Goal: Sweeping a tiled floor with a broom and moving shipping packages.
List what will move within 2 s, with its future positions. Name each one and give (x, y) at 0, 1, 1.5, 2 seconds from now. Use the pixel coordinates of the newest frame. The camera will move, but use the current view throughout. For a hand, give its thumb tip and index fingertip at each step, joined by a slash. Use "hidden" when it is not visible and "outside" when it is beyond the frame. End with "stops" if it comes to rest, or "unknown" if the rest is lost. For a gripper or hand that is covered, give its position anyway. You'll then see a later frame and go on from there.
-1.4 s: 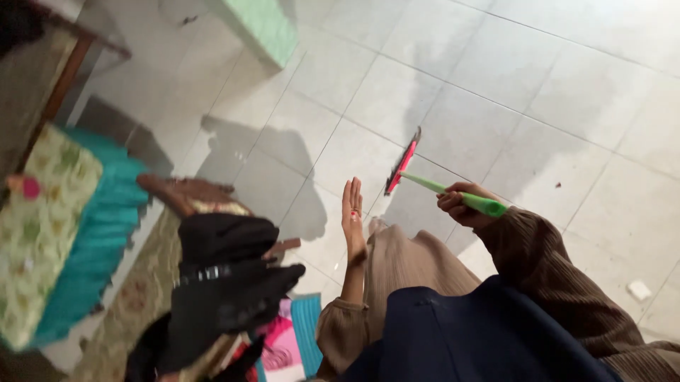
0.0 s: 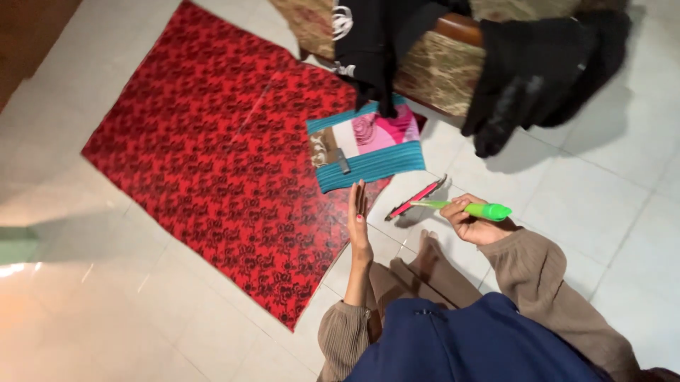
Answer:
broom with green handle and red head: (438, 205) (313, 124) (256, 97) (217, 67)
left hand: (359, 216)/(354, 184) (255, 178)/(245, 162) (155, 159)/(157, 146) (92, 115)/(100, 107)
right hand: (457, 199)/(462, 202) (317, 114)/(321, 120) (251, 86)/(252, 84) (208, 32)/(219, 41)

